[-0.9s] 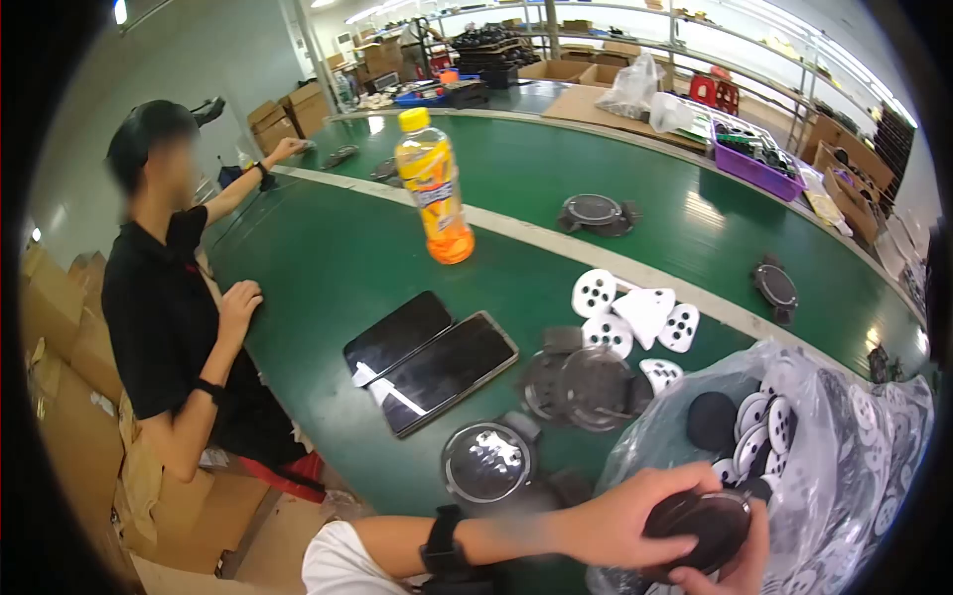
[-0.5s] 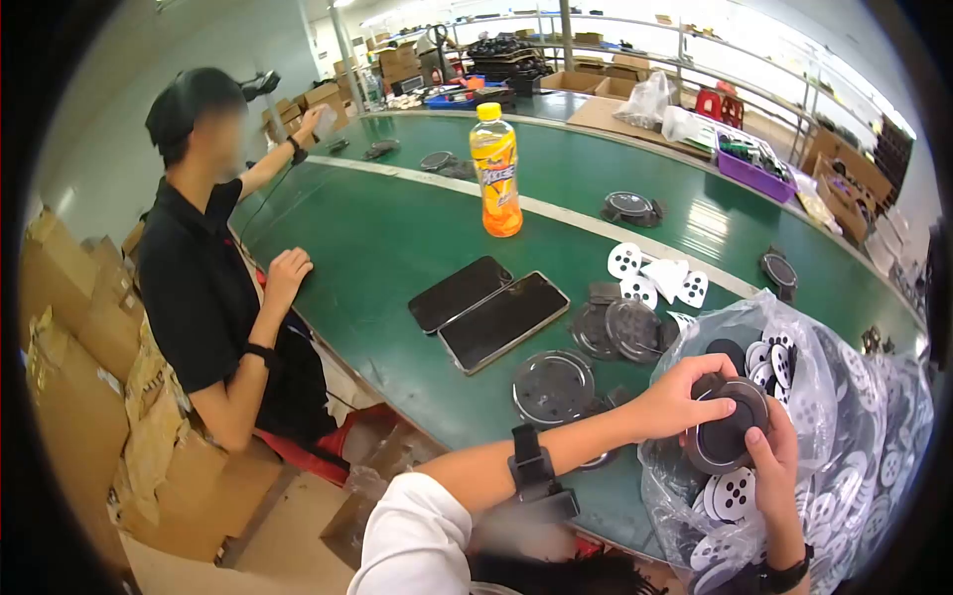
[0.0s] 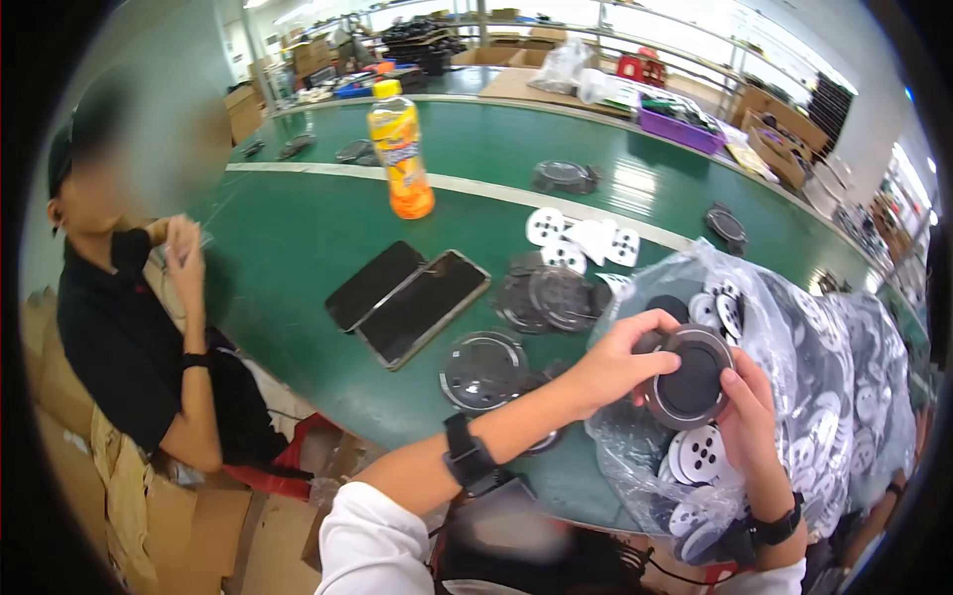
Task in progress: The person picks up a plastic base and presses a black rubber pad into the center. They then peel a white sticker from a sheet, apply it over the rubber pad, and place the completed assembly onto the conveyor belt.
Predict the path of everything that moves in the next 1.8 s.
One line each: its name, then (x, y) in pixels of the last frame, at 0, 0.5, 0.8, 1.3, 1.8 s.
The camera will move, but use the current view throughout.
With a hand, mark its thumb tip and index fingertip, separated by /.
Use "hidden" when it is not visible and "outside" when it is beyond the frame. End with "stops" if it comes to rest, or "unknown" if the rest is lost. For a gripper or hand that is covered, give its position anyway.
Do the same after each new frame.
round smoky plastic base with black rubber pad: (688, 376) (700, 377) (697, 366) (758, 291) (698, 210)
left hand: (683, 359)/(683, 341) (684, 378)/(699, 335) (676, 374)/(695, 327) (677, 342)/(652, 266) (681, 377)/(684, 378)
right hand: (732, 366)/(712, 352) (742, 384)/(732, 354) (733, 375)/(733, 343) (787, 310)/(795, 271) (729, 195)/(742, 206)

